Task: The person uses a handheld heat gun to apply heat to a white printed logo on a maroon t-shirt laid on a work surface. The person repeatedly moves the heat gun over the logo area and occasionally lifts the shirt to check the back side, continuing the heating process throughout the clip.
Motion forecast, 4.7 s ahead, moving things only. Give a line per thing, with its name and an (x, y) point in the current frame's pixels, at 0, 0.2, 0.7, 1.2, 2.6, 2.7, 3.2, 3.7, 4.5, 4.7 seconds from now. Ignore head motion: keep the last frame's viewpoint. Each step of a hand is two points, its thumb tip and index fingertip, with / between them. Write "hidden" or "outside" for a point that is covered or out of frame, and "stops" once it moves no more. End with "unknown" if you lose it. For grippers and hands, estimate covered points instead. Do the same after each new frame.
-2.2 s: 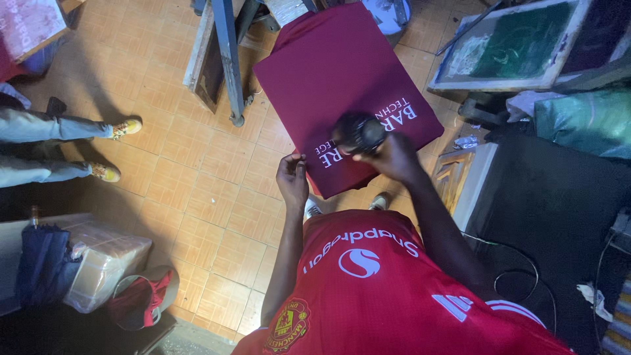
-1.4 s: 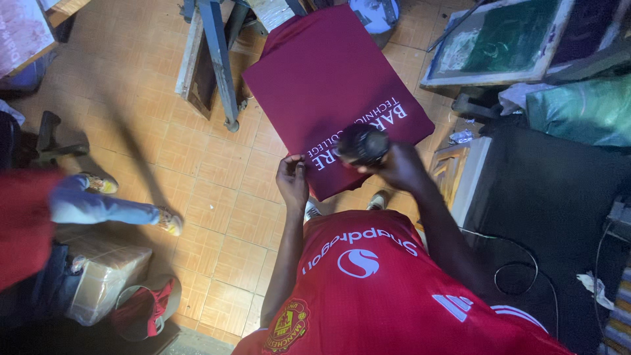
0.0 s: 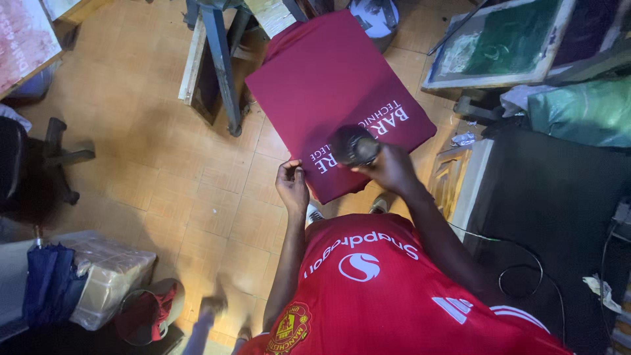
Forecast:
black handheld hair dryer: (353, 146) (334, 158) (409, 109) (395, 148) (396, 151) (401, 147) (414, 122) (322, 156) (389, 114) (409, 102)
maroon printed t-shirt: (338, 103) (338, 103) (338, 103) (338, 103) (108, 145) (95, 135) (46, 77) (14, 61) stops
maroon printed t-shirt: hidden hidden hidden hidden (442, 18) (434, 27) (365, 86) (324, 110) stops
left hand: (299, 169)/(299, 162) (295, 172)/(294, 165) (298, 170)/(297, 163) (301, 168)/(301, 162) (303, 171)/(302, 167) (304, 171)/(304, 167) (310, 169)/(311, 163) (278, 177)/(275, 172) (288, 174)/(287, 167) (289, 173)/(288, 167)
right hand: (357, 169)/(371, 158) (345, 180)/(354, 167) (400, 134)/(420, 131) (380, 166)/(396, 156) (364, 174)/(371, 176) (368, 168)/(375, 174) (393, 145)/(403, 140) (327, 180)/(338, 169) (386, 142)/(398, 133) (403, 128)/(416, 128)

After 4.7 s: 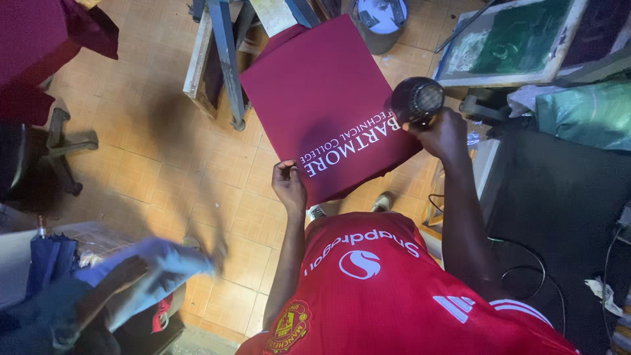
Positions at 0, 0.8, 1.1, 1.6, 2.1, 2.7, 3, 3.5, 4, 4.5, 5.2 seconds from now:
black handheld hair dryer: (417, 101) (345, 141) (318, 161) (384, 130) (429, 116) (360, 149) (318, 162) (345, 165) (380, 155) (311, 172) (299, 190)
maroon printed t-shirt: (328, 106) (328, 106) (328, 106) (328, 106) (328, 106) (320, 110) (318, 111) (315, 115) (310, 115) (303, 118) (303, 118)
left hand: (294, 169)/(293, 163) (285, 173)/(283, 168) (281, 173)/(279, 167) (288, 173)/(286, 168) (294, 171)/(293, 166) (285, 172)/(283, 167) (280, 175)/(277, 169) (274, 186)/(265, 175) (272, 192)/(266, 184) (264, 200)/(256, 190) (239, 188)/(237, 185)
right hand: (411, 127)/(424, 127) (345, 165)/(357, 155) (327, 180)/(335, 170) (378, 158)/(393, 149) (418, 143)/(434, 142) (360, 175)/(372, 160) (327, 181)/(335, 171) (343, 188)/(365, 184) (376, 179)/(395, 174) (320, 189)/(331, 180) (306, 213)/(309, 193)

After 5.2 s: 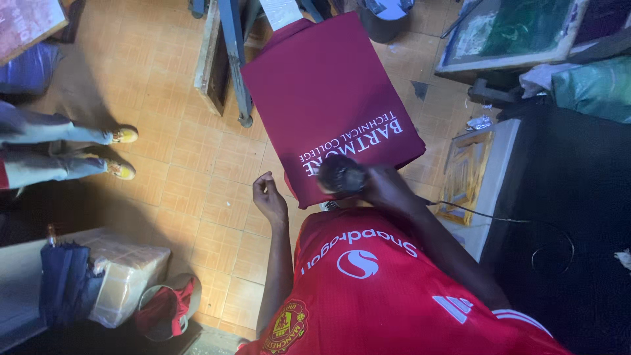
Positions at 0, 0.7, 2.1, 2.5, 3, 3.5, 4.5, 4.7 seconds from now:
black handheld hair dryer: (342, 176) (391, 134) (349, 160) (334, 170) (434, 120) (382, 139) (382, 138) (344, 159)
maroon printed t-shirt: (329, 106) (329, 106) (332, 111) (347, 106) stops
left hand: (271, 179)/(268, 176) (259, 173)/(259, 165) (280, 159)/(281, 156) (280, 162)/(279, 158) (308, 153)/(308, 148) (317, 143)/(316, 139) (317, 145)/(315, 139) (310, 151)/(308, 146)
right hand: (351, 198)/(352, 178) (392, 153)/(405, 150) (361, 184)/(368, 169) (348, 191)/(348, 175) (434, 141)/(442, 141) (393, 156)/(395, 148) (388, 160)/(395, 148) (357, 177)/(364, 159)

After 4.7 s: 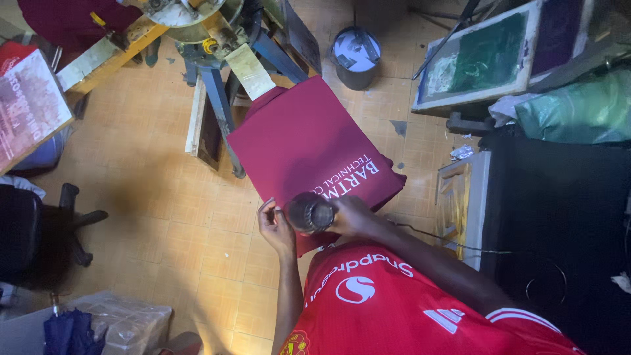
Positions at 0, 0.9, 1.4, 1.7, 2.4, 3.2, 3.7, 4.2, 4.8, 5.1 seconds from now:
black handheld hair dryer: (310, 213) (355, 184) (311, 217) (346, 196) (342, 195) (357, 184) (337, 213) (371, 187) (397, 181) (414, 172)
maroon printed t-shirt: (314, 162) (314, 162) (314, 162) (314, 162) (314, 162) (314, 162) (314, 162) (310, 162) (216, 204) (153, 204)
yellow screen printing carousel: (189, 18) (189, 18) (189, 18) (189, 18) (189, 18) (189, 18) (189, 18) (183, 2) outside outside
left hand: (278, 209)/(276, 204) (279, 206)/(277, 201) (273, 211)/(271, 207) (273, 215)/(270, 210) (272, 221)/(262, 214) (257, 220)/(255, 213) (285, 208)/(282, 200) (291, 207)/(288, 199) (323, 192)/(323, 185) (324, 189)/(324, 183)
right hand: (323, 230)/(329, 211) (360, 202)/(367, 189) (327, 230)/(327, 213) (359, 219)/(357, 205) (355, 212)/(359, 202) (366, 207)/(370, 201) (348, 230)/(355, 220) (372, 208)/(383, 202) (389, 193)/(388, 187) (391, 185)/(384, 190)

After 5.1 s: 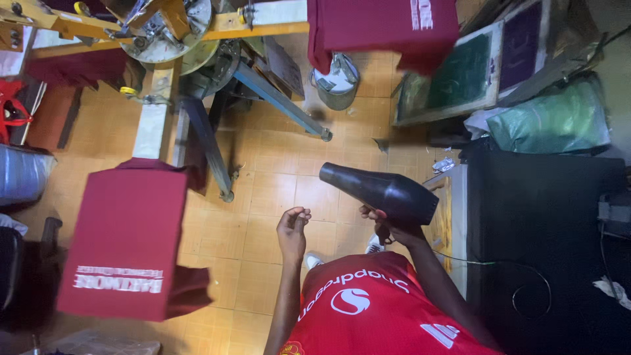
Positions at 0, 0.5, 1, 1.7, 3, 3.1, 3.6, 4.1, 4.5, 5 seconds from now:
black handheld hair dryer: (386, 194) (406, 177) (338, 209) (391, 153) (365, 170) (379, 162) (358, 174) (309, 215) (383, 164) (347, 200)
maroon printed t-shirt: (128, 242) (51, 219) (23, 192) (22, 173) stops
maroon printed t-shirt: (383, 25) (364, 96) (329, 160) (306, 175) stops
yellow screen printing carousel: (170, 35) (166, 39) (170, 44) (167, 49) stops
left hand: (303, 214)/(303, 209) (322, 205)/(322, 200) (303, 218)/(297, 206) (289, 227)/(281, 215) (281, 236)/(274, 226) (282, 235)/(275, 225) (278, 228)/(271, 218) (275, 225)/(270, 216) (281, 232)/(275, 221) (279, 229)/(274, 218)
right hand: (365, 208)/(359, 213) (382, 199)/(393, 196) (344, 231)/(351, 216) (381, 175)/(398, 166) (352, 195)/(375, 182) (363, 185)/(384, 177) (360, 199)/(369, 183) (307, 238)/(320, 216) (378, 190)/(391, 183) (353, 222)/(362, 216)

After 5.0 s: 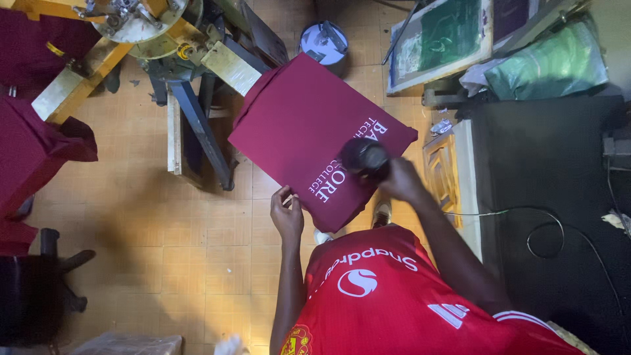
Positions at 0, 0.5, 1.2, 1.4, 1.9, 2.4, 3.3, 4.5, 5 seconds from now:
black handheld hair dryer: (365, 159) (335, 198) (418, 123) (399, 142) (330, 178) (404, 109) (331, 172) (319, 196) (372, 148)
left hand: (296, 199)/(289, 188) (290, 202)/(285, 193) (296, 199)/(290, 189) (297, 196)/(291, 187) (293, 194)/(290, 186) (293, 197)/(289, 188) (288, 198)/(285, 188) (281, 203)/(278, 195) (282, 202)/(278, 194)
right hand: (374, 179)/(381, 174) (349, 213)/(355, 204) (406, 146)/(427, 140) (397, 164)/(411, 156) (340, 201)/(347, 189) (399, 131)/(412, 130) (342, 196)/(346, 182) (337, 209)/(339, 196) (381, 163)/(391, 162)

